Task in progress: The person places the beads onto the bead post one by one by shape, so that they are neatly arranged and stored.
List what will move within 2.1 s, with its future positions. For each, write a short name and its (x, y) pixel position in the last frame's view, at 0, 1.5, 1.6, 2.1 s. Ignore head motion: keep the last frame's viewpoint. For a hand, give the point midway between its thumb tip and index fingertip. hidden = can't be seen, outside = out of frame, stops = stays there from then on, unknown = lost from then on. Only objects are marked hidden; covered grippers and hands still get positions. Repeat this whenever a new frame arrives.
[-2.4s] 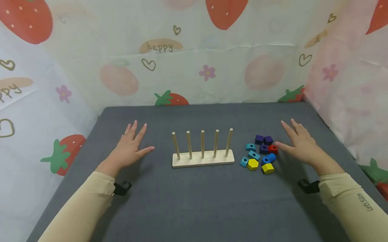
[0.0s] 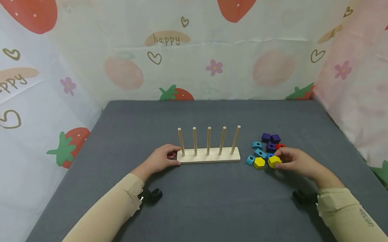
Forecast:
yellow hexagonal bead: (275, 162) (244, 114) (240, 111) (209, 112)
right hand: (265, 160) (237, 112) (232, 111) (205, 113)

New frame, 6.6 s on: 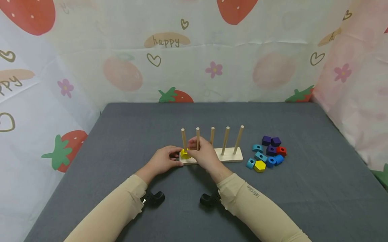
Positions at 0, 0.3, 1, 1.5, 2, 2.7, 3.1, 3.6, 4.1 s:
right hand: (186, 145) (186, 136) (198, 111) (227, 110) (247, 131) (251, 152) (253, 159) (253, 164) (253, 165)

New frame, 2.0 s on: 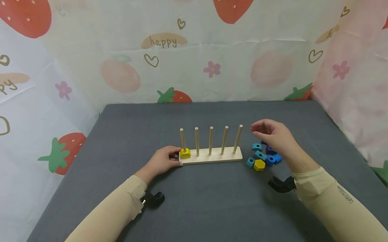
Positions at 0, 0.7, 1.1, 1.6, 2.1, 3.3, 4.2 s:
yellow hexagonal bead: (259, 165) (259, 165) (259, 165) (259, 167) (258, 169) (258, 136) (226, 114)
right hand: (245, 130) (251, 151) (252, 158) (253, 163) (252, 164) (252, 137) (221, 114)

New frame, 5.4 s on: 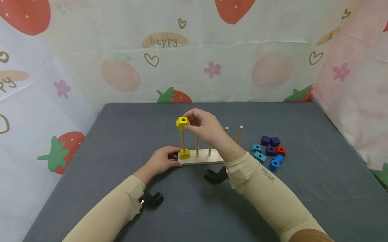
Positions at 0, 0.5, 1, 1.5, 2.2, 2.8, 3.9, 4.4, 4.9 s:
yellow hexagonal bead: (182, 124) (181, 128) (181, 130) (182, 135) (184, 145) stops
right hand: (182, 123) (180, 128) (182, 129) (183, 133) (184, 142) (186, 145) (188, 142) (199, 144) (230, 142)

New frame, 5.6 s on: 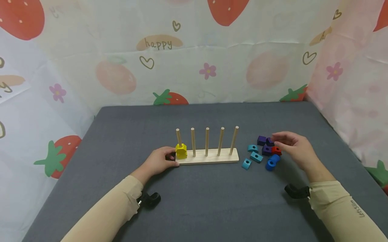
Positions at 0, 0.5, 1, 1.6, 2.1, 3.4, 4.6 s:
red hexagonal bead: (276, 151) (276, 151) (276, 150) (277, 147) (275, 129) (200, 118) (177, 130)
right hand: (265, 138) (268, 142) (268, 147) (270, 145) (266, 127) (198, 119) (175, 131)

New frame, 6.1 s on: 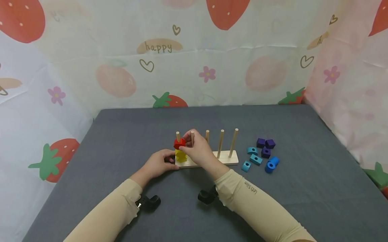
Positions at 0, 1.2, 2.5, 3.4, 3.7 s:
right hand: (181, 141) (182, 143) (218, 113) (263, 142) (265, 151)

